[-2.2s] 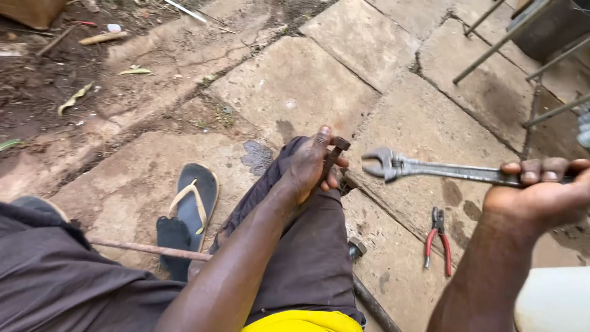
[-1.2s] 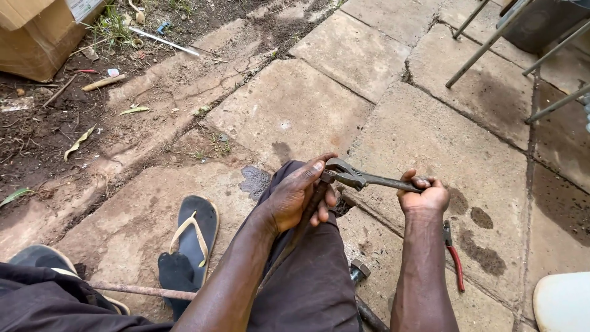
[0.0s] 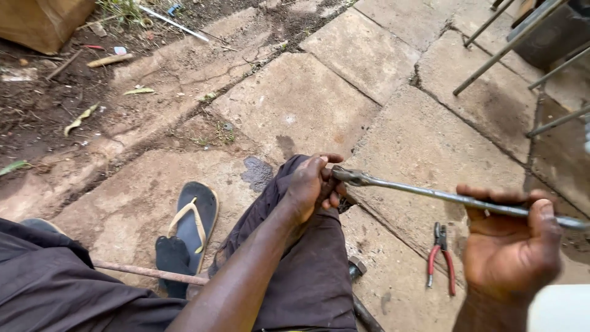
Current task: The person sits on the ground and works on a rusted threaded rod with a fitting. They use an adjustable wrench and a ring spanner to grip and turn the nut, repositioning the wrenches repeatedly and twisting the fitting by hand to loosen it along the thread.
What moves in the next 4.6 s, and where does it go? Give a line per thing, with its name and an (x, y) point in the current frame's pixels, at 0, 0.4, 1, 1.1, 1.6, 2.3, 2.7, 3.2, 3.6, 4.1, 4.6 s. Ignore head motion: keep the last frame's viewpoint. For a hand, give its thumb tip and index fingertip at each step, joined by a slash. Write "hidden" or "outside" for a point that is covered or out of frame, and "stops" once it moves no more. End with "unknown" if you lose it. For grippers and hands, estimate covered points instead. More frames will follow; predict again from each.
adjustable wrench: (442, 196) (304, 143) (396, 169) (417, 189) (293, 121) (337, 152) (332, 157) (407, 199) (330, 151) (322, 128) (387, 170)
rusty threaded rod: (323, 192) (333, 193) (324, 189) (325, 189) (340, 191) (330, 212) (323, 212) (325, 190) (328, 192) (323, 188) (326, 181)
rusty hex nut: (330, 173) (340, 176) (349, 165) (345, 166) (341, 181) (356, 186) (350, 190) (340, 171) (324, 179) (349, 172) (360, 160)
left hand: (321, 159)/(342, 158) (341, 174)/(358, 188) (338, 177)/(338, 189) (338, 177)/(341, 188) (350, 194)/(358, 189) (348, 200)/(349, 207) (343, 202)/(343, 213) (333, 203)/(332, 195) (351, 195)/(355, 192) (341, 189)/(340, 200) (340, 177)/(339, 188)
right hand: (545, 204)/(529, 198) (226, 96)/(235, 92) (426, 162)/(430, 167) (468, 190)/(466, 200) (221, 76)/(226, 72) (298, 109)/(304, 117) (296, 127)/(303, 128) (460, 218)/(451, 233) (325, 110)/(340, 101) (267, 84)/(271, 67) (383, 161)/(390, 171)

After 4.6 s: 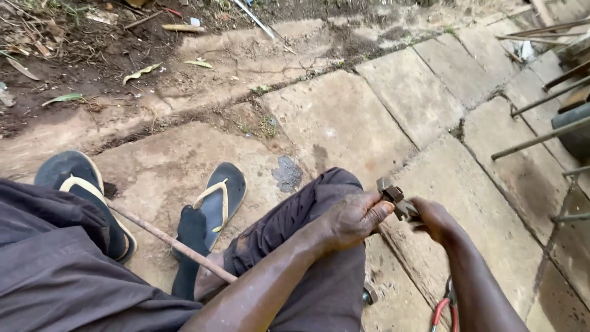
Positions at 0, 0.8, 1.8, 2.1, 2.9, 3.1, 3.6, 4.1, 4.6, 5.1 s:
adjustable wrench: (406, 208) (407, 246) (409, 231) (406, 228) (402, 210) (427, 220) (396, 146) (406, 184) (471, 237) (444, 141)
rusty threaded rod: (373, 207) (365, 202) (364, 198) (362, 199) (363, 191) (365, 193) (375, 207) (381, 199) (370, 191) (389, 191)
rusty hex nut: (393, 194) (376, 188) (374, 185) (370, 183) (372, 172) (378, 175) (389, 196) (396, 182) (379, 176) (398, 177)
left hand: (391, 207)/(383, 216) (378, 207)/(382, 209) (381, 204)/(385, 199) (372, 190)/(376, 209) (372, 181)/(380, 204) (376, 189)/(389, 192) (391, 210)/(388, 214) (396, 223)/(386, 212) (370, 205)/(372, 198) (394, 203)/(387, 191)
right hand: (405, 199)/(407, 210) (424, 288)/(421, 294) (420, 261)/(420, 264) (413, 252)/(414, 258) (407, 232)/(409, 235) (459, 271)/(459, 255) (385, 53)/(381, 39) (414, 190)/(403, 187) (541, 305)/(536, 258) (445, 11)/(430, 31)

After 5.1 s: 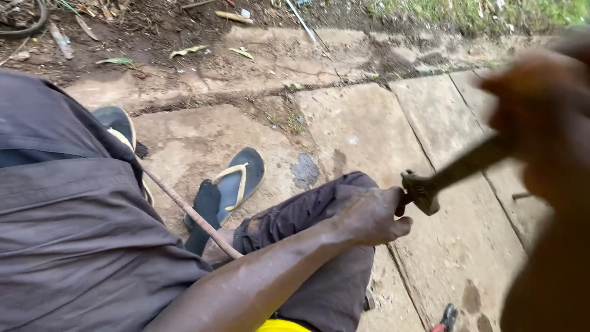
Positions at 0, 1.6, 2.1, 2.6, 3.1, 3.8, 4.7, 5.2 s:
adjustable wrench: (470, 161) (402, 224) (425, 199) (423, 240) (402, 201) (477, 245) (388, 148) (458, 230)
rusty threaded rod: (401, 205) (384, 225) (385, 208) (384, 212) (386, 209) (385, 207) (385, 212) (386, 203)
rusty hex nut: (415, 191) (401, 224) (392, 187) (400, 207) (402, 202) (396, 199) (394, 199) (398, 194)
left hand: (404, 217)/(399, 205) (399, 236)/(380, 247) (385, 226)/(384, 219) (394, 216)/(382, 227) (406, 209)/(393, 219) (390, 211)/(391, 204) (396, 226)/(386, 217) (392, 207)/(387, 206)
right hand: (496, 41)/(479, 57) (404, 198)/(401, 204) (436, 197)/(430, 169) (453, 262)/(455, 259) (400, 178)/(395, 186) outside (371, 87)/(373, 82) (531, 280)/(530, 239)

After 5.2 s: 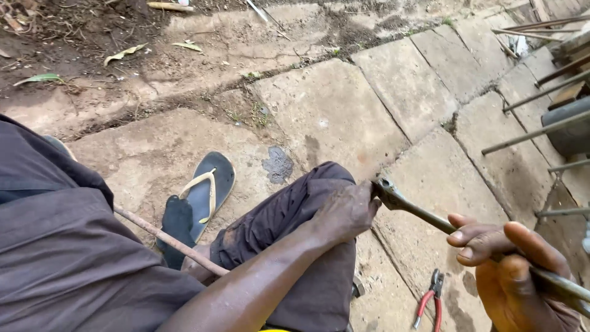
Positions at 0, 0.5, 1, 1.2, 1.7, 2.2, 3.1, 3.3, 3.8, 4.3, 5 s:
adjustable wrench: (442, 224) (441, 245) (394, 200) (382, 161) (462, 239) (380, 167) (454, 231) (460, 233) (441, 241) (406, 253) (377, 281)
rusty threaded rod: (372, 196) (374, 197) (377, 206) (380, 204) (371, 211) (371, 211) (373, 212) (373, 213) (371, 209) (361, 212) (373, 209)
rusty hex nut: (380, 188) (382, 189) (389, 197) (388, 191) (382, 202) (381, 198) (388, 206) (387, 208) (382, 202) stops
left hand: (377, 199)/(372, 199) (389, 202)/(380, 198) (392, 207)/(375, 210) (394, 210)/(378, 211) (384, 217)/(373, 208) (389, 221)/(372, 222) (383, 220)/(392, 202) (384, 222)/(391, 207) (378, 215)/(384, 192) (379, 202)/(381, 203) (386, 217)/(379, 174)
right hand: (520, 269)/(515, 227) (550, 305)/(514, 245) (410, 183)/(400, 188) (366, 116)/(362, 125) (588, 278)/(541, 264) (365, 126)/(363, 134) (585, 247)/(522, 266) (588, 254)/(524, 264) (483, 254)/(476, 244) (382, 259)/(393, 271) (387, 194)/(386, 200)

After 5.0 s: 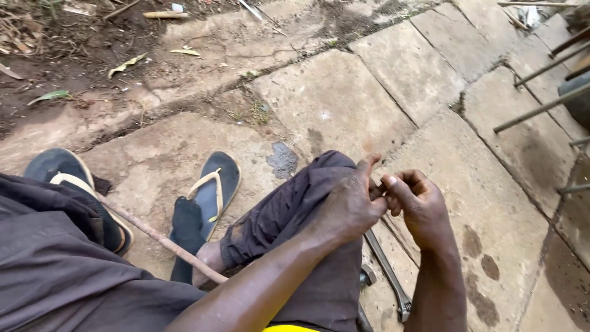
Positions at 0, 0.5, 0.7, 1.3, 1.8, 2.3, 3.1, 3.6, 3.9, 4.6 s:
rusty threaded rod: (374, 194) (373, 192) (375, 193) (375, 191) (377, 193) (375, 193) (376, 191) (373, 189) (368, 194) (359, 202)
rusty hex nut: (387, 186) (387, 183) (389, 184) (391, 181) (394, 181) (391, 179) (412, 169) (404, 170) (403, 170) (427, 180)
left hand: (388, 201)/(379, 157) (386, 203)/(377, 156) (386, 203)/(377, 154) (385, 203)/(376, 152) (384, 202)/(375, 155) (384, 202)/(377, 154) (381, 202)/(374, 154) (383, 200)/(384, 186) (381, 188)/(383, 190) (358, 162)/(370, 177)
right hand: (389, 178)/(390, 184) (389, 178)/(383, 169) (401, 186)/(391, 158) (401, 185)/(399, 157) (402, 188)/(403, 161) (397, 183)/(395, 159) (429, 169)/(421, 152) (421, 173)/(413, 159) (413, 182)/(408, 160) (426, 179)/(436, 170)

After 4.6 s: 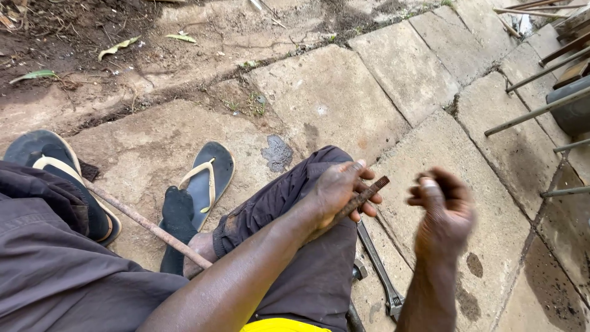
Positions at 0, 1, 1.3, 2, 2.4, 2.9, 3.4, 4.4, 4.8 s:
rusty hex nut: (426, 182) hidden hidden (406, 183) (392, 179) stops
left hand: (359, 162)/(370, 177) (354, 151)/(365, 162) (369, 192)/(376, 176) (371, 178)/(366, 183) (367, 183)/(370, 181) (369, 184)/(373, 184) stops
right hand: (426, 180)/(436, 173) (425, 211)/(443, 213) (415, 221)/(448, 215) (420, 193)/(419, 175) (404, 188)/(401, 170) (400, 184)/(392, 166) (389, 172)/(384, 185) (392, 157)/(388, 173) (388, 179)/(383, 150)

